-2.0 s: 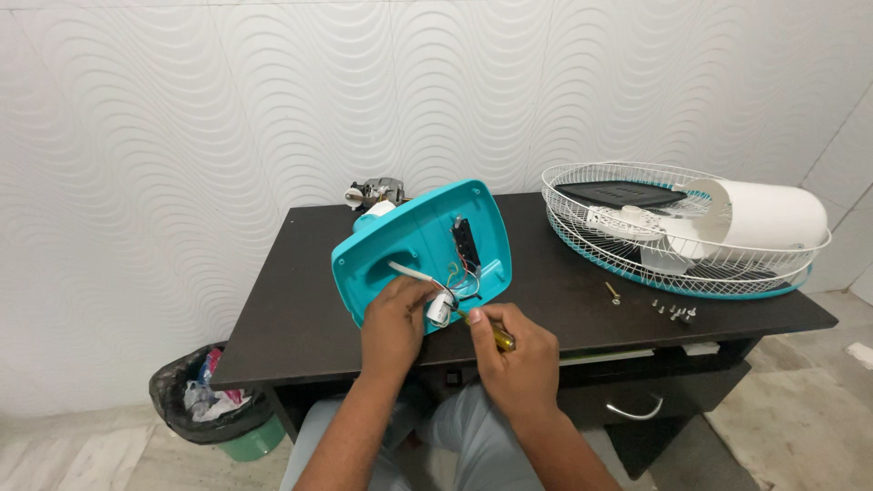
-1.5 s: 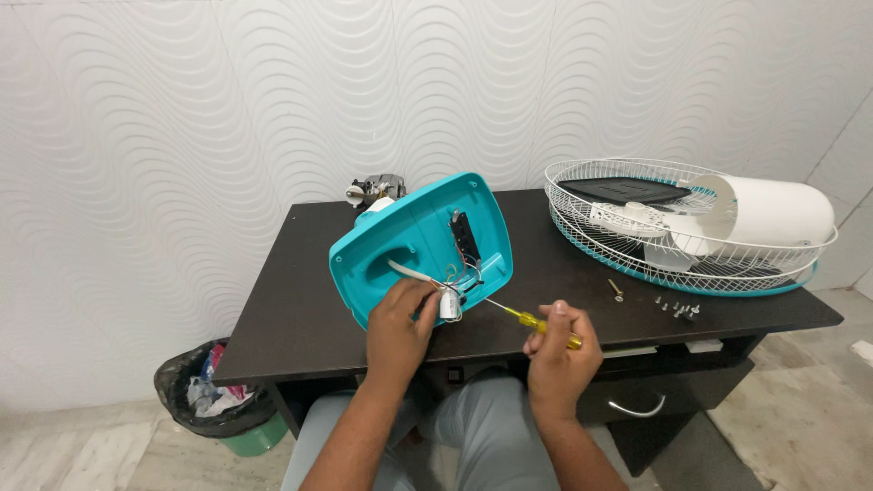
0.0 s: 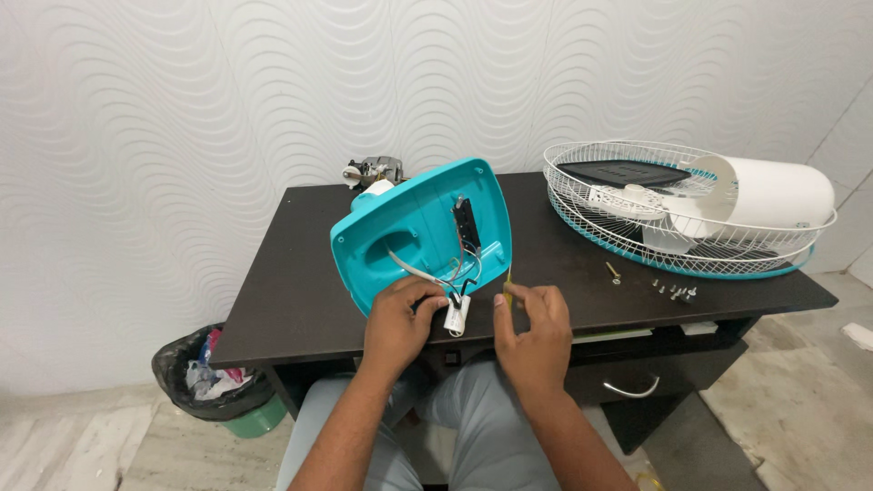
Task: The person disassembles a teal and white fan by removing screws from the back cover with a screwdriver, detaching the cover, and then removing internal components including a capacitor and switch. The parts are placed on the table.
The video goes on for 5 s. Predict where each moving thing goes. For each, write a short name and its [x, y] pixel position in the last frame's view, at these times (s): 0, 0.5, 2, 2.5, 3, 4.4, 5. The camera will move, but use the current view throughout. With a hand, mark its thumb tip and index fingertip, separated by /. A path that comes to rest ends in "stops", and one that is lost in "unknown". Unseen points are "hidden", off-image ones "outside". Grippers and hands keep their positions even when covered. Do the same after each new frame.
small silver screw: hidden hidden [457, 302] [536, 299] [637, 301] hidden [646, 287]
right hand: [498, 299]/[507, 287] [447, 308]/[450, 290] [456, 303]/[459, 296] [535, 298]/[541, 297] [635, 306]/[637, 297] [597, 297]/[638, 286] [589, 319]/[630, 303]

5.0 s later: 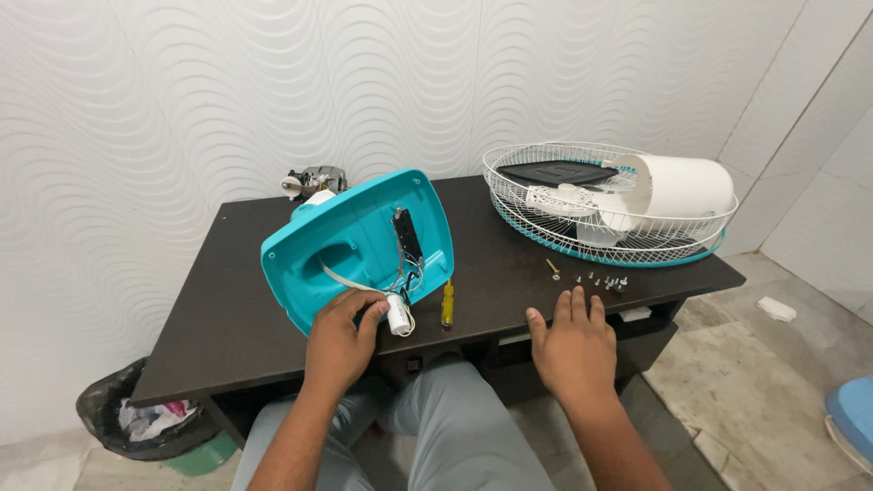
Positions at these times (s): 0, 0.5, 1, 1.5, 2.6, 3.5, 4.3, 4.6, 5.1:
white cylindrical capacitor: [398, 315] [398, 316] [391, 315] [377, 321] [363, 343] stops
left hand: [383, 303]/[381, 300] [384, 305]/[382, 299] [381, 302]/[379, 298] [365, 311]/[363, 305] [409, 271]/[365, 256] [391, 280]/[364, 260] [402, 290]/[352, 253] [401, 287]/[353, 260] [404, 291]/[354, 273]
right hand: [533, 313]/[570, 293] [534, 296]/[565, 278] [533, 301]/[562, 283] [437, 304]/[458, 295] [467, 288]/[455, 277] [463, 288]/[445, 278] [462, 291]/[443, 282] [461, 291]/[443, 282] [460, 284]/[447, 285]

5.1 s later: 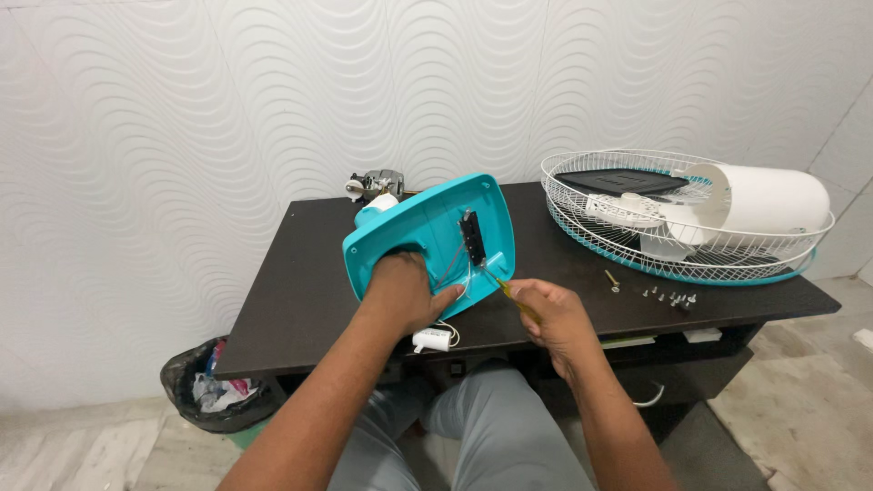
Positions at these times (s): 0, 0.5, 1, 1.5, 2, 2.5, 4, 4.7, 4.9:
left hand: [460, 292]/[412, 272] [463, 290]/[414, 278] [459, 319]/[406, 285] [458, 322]/[403, 287] [455, 323]/[399, 288] [455, 322]/[400, 287] [455, 323]/[398, 279] [453, 326]/[398, 282] [452, 329]/[397, 287]
right hand: [517, 289]/[503, 290] [505, 288]/[495, 293] [498, 300]/[500, 286] [496, 287]/[508, 295] [498, 299]/[507, 284] [499, 302]/[505, 288] [502, 304]/[506, 290] [498, 301]/[512, 297] [496, 298]/[510, 303]

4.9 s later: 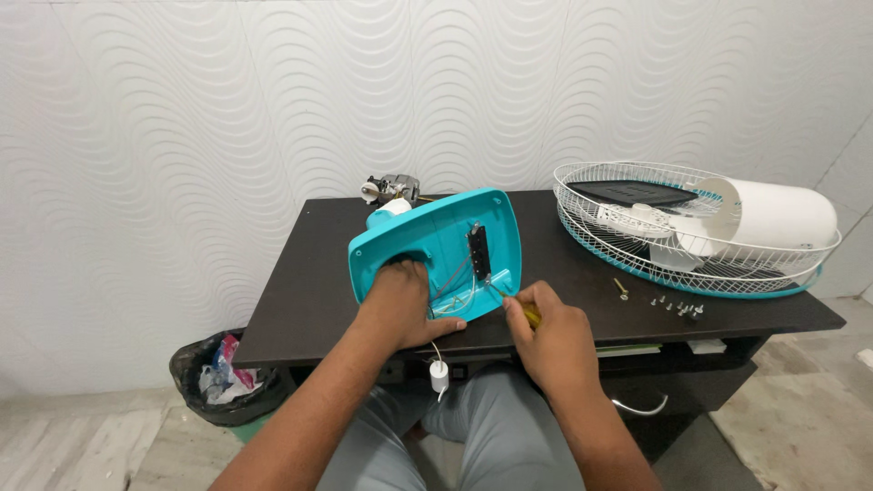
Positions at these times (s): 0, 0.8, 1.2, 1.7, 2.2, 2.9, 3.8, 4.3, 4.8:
yellow-handled screwdriver: [521, 307] [519, 307] [522, 306] [551, 308] [534, 291] [531, 300] stops
right hand: [507, 301]/[520, 305] [509, 311]/[510, 299] [508, 301]/[517, 296] [535, 304]/[535, 292] [507, 315]/[524, 286] [508, 308]/[551, 260] [486, 283]/[496, 288] [487, 286]/[495, 286] [495, 287]/[501, 279]

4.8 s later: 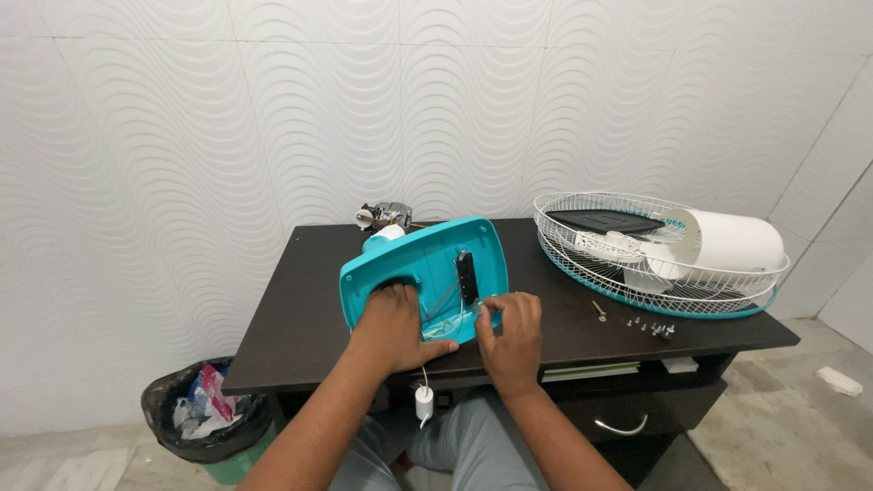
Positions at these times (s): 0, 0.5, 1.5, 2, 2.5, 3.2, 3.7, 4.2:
small silver screw: [483, 304] [485, 303] [493, 299] [496, 299] hidden hidden hidden [571, 334]
right hand: [481, 311]/[487, 304] [483, 304]/[493, 304] [493, 301]/[497, 298] [495, 307]/[501, 300] [530, 325]/[531, 318] [576, 326]/[579, 325] [569, 334]/[573, 324] [562, 346]/[579, 326]

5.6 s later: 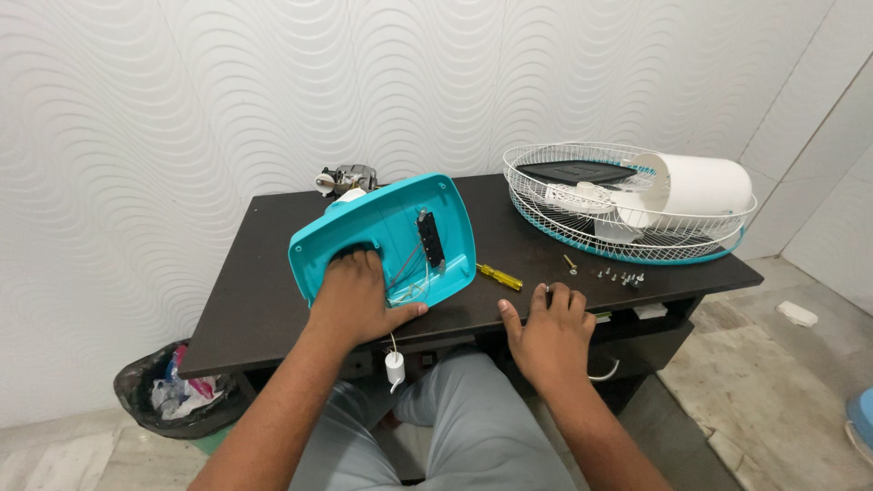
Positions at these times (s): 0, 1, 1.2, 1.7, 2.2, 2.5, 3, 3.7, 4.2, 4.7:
teal fan base with motor: [382, 245] [382, 246] [382, 246] [380, 246] [381, 244] [381, 246] [380, 246] [380, 246] [395, 257] [380, 258]
yellow-handled screwdriver: [491, 273] [491, 273] [491, 273] [491, 273] [491, 273] [489, 274] [490, 276] [508, 276] stops
small silver screw: [548, 289] [606, 280] stops
left hand: [425, 311]/[365, 265] [424, 311]/[366, 266] [424, 310]/[365, 267] [423, 311]/[364, 267] [423, 310]/[366, 266] [423, 311]/[364, 267] [421, 309]/[365, 265] [414, 310]/[368, 258] [442, 217]/[422, 193] [437, 226]/[410, 200]
right hand: [504, 307]/[542, 290] [564, 296]/[602, 285] [559, 303]/[594, 289] [547, 303]/[572, 290] [506, 293]/[513, 274] [508, 291]/[511, 284] [495, 288]/[511, 281] [513, 282]/[512, 269] [507, 283]/[509, 278] [510, 282]/[512, 276]

